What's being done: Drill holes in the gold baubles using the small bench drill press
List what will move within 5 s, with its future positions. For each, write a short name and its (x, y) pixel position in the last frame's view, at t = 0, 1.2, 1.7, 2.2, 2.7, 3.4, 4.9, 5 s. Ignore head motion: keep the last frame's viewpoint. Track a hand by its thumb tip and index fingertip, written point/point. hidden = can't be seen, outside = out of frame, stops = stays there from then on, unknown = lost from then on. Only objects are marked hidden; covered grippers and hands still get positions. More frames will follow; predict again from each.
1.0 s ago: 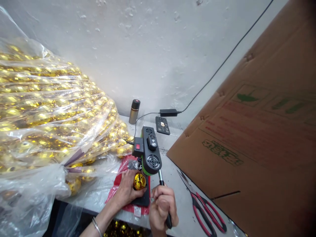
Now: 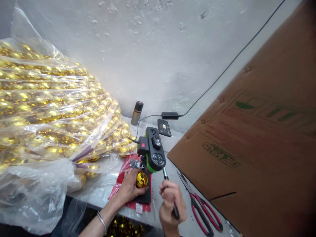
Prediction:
gold bauble: hidden (125, 152) (128, 153) (131, 174) (138, 179) stops
left hand: (143, 187)/(143, 173) (123, 156)/(121, 147) (129, 156)/(127, 151) (134, 174)/(130, 166) (138, 184)/(139, 172) (141, 185)/(141, 173) stops
right hand: (166, 191)/(159, 196) (167, 185)/(157, 192) (165, 185)/(157, 192) (167, 183)/(157, 193) (166, 186)/(159, 196) (166, 193)/(157, 200) (164, 195)/(155, 200) (163, 196)/(154, 200)

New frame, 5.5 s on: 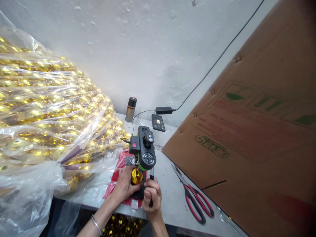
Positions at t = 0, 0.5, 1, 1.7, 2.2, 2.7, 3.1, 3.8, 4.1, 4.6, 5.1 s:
drill press lever with black grip: (152, 188) (166, 187) (163, 188) stops
gold bauble: (137, 176) (133, 216) hidden hidden hidden hidden hidden hidden hidden hidden hidden
gold bauble: hidden hidden hidden (115, 148) (118, 165) (127, 171) (133, 176) stops
left hand: (139, 182)/(137, 170) (129, 214)/(134, 202) (101, 154)/(105, 147) (115, 152)/(118, 143) (122, 164)/(122, 161) unknown
right hand: (150, 191)/(144, 193) (162, 177)/(154, 185) (159, 180)/(152, 190) (159, 181)/(151, 190) (159, 180)/(150, 189) (159, 181)/(151, 192) (159, 183)/(151, 193) (160, 183)/(151, 193) (160, 187)/(150, 194) (159, 188)/(151, 195) (158, 190)/(150, 195)

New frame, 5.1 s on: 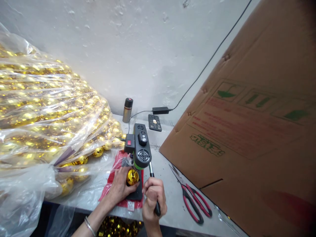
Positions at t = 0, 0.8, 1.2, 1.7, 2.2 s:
drill press lever with black grip: (155, 189) (149, 191) (157, 186) (157, 181) (156, 181)
left hand: (134, 182)/(133, 170) (136, 183)/(134, 171) (135, 183)/(134, 171) (100, 157)/(101, 154) (102, 153)/(101, 153)
right hand: (152, 190)/(144, 196) (147, 193)/(139, 197) (153, 184)/(146, 192) (152, 180)/(145, 189) (152, 180)/(144, 191)

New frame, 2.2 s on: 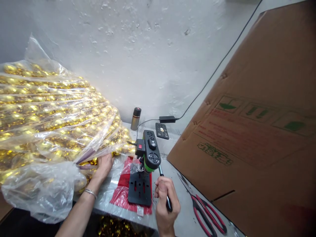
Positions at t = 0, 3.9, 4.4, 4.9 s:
drill press lever with black grip: (165, 190) (171, 184) stops
clear plastic bag of gold baubles: (61, 126) hidden (43, 129) (81, 125)

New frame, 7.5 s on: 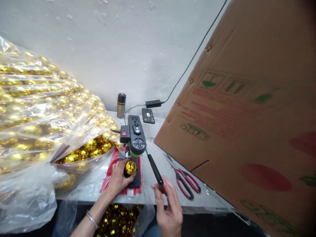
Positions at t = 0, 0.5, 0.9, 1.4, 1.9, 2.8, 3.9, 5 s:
drill press lever with black grip: (155, 167) (153, 171) (151, 177) (152, 176) (151, 176) (147, 176) (151, 173) (153, 171)
left hand: (131, 173)/(130, 162) (132, 175)/(131, 163) (131, 176)/(132, 164) (131, 176)/(132, 163) (131, 176)/(132, 163) (133, 174)/(133, 162) (99, 146)/(99, 144) (129, 173)/(128, 162)
right hand: (155, 191)/(155, 178) (148, 170)/(142, 175) (149, 174)/(143, 181) (150, 175)/(143, 182) (150, 175)/(143, 181) (146, 176)/(139, 180) (148, 165)/(141, 173) (150, 163)/(142, 173)

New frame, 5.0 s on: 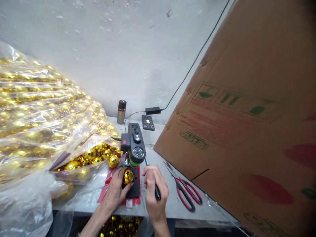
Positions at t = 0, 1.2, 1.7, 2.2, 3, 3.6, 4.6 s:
drill press lever with black grip: (153, 180) (150, 183) (150, 185) (149, 184) (148, 183) (155, 175) (155, 176)
gold bauble: (114, 161) (114, 161) (114, 161) (114, 161) (114, 161) (114, 161) (120, 173)
left hand: (129, 181)/(127, 169) (131, 182)/(129, 171) (131, 181)/(130, 173) (132, 181)/(129, 172) (132, 180)/(131, 169) (130, 191)/(127, 175) (124, 173)/(121, 165)
right hand: (150, 172)/(142, 182) (149, 181)/(141, 190) (147, 185)/(139, 189) (148, 184)/(140, 190) (147, 184)/(139, 190) (150, 166)/(145, 178) (152, 163)/(147, 180)

